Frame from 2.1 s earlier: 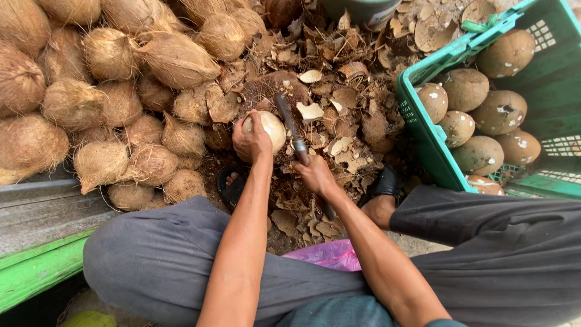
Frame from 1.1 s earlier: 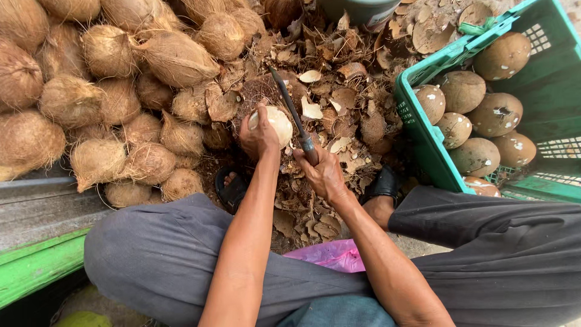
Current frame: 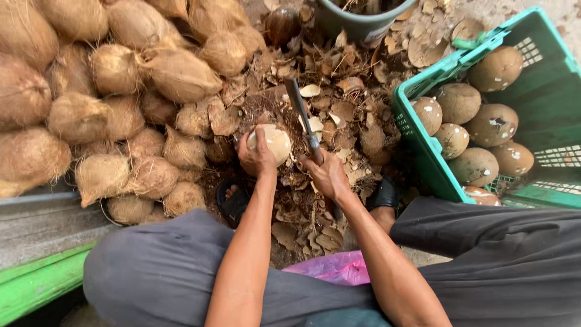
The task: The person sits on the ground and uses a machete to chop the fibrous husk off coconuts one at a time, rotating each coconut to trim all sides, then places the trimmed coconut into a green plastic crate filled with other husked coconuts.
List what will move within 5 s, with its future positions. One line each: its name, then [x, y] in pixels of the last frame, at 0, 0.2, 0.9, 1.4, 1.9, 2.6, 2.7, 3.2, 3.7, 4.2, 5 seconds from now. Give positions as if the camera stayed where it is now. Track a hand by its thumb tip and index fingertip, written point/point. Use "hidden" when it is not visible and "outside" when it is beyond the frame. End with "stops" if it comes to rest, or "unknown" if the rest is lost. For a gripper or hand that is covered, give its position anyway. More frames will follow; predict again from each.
machete with wooden handle: [312, 142] [309, 150] [299, 157] [303, 162] [308, 151] [307, 155] [309, 152] [306, 155] stops
left hand: [258, 127]/[249, 132] [256, 128]/[251, 131] [253, 130]/[246, 133] [250, 131]/[247, 134] [257, 122]/[256, 124] [260, 126]/[252, 125] [260, 127]/[248, 130] [260, 124]/[254, 126] [257, 124]/[252, 125] [264, 125]/[245, 121] [260, 124]/[255, 124]
right hand: [302, 159]/[317, 170] [299, 164]/[314, 175] [294, 174]/[307, 184] [295, 179]/[311, 187] [303, 164]/[314, 176] [303, 172]/[316, 181] [304, 170]/[317, 179] [298, 170]/[311, 180] stops

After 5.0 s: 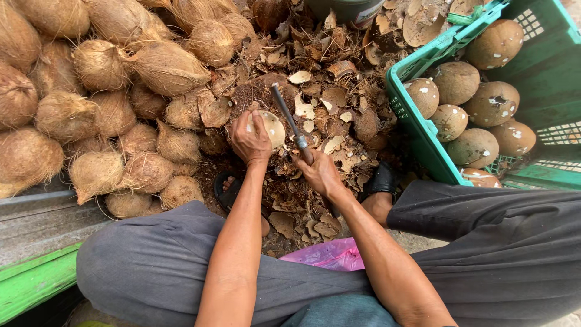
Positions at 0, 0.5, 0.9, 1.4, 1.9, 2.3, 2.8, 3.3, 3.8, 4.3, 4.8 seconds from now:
machete with wooden handle: [300, 142] [302, 145] [302, 149] [312, 130] [310, 134] [298, 146] [317, 132] [313, 130] [295, 147] [303, 146] [300, 145]
left hand: [255, 113]/[250, 113] [259, 117]/[253, 115] [259, 119]/[253, 117] [260, 121]/[253, 114] [258, 125]/[251, 118] [257, 123]/[250, 118] [261, 123]/[250, 118] [263, 117]/[246, 118] [249, 111]/[244, 124] [250, 114]/[244, 124] [254, 114]/[241, 121]

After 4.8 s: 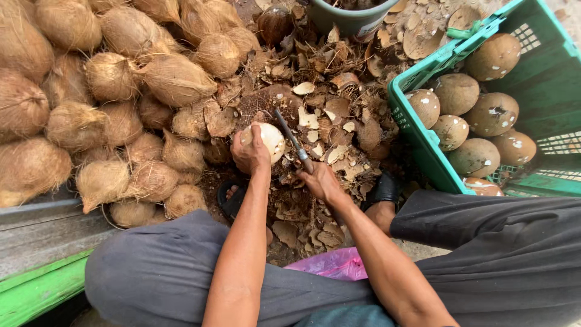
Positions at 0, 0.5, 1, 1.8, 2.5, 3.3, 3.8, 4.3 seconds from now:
machete with wooden handle: [302, 154] [312, 144] [310, 150] [303, 158] [311, 145] [289, 161] [296, 161] [305, 150]
left hand: [257, 123]/[244, 130] [251, 118]/[245, 135] [253, 117]/[250, 134] [250, 117]/[251, 136] [264, 129]/[242, 128] [240, 117]/[244, 132] [246, 122]/[244, 128] [252, 123]/[242, 125]
right hand: [299, 171]/[307, 177] [306, 161]/[317, 170] [311, 164]/[318, 175] [305, 166]/[311, 177] [304, 163]/[315, 173] [293, 170]/[298, 179] [293, 167]/[304, 178] [301, 166]/[308, 173]

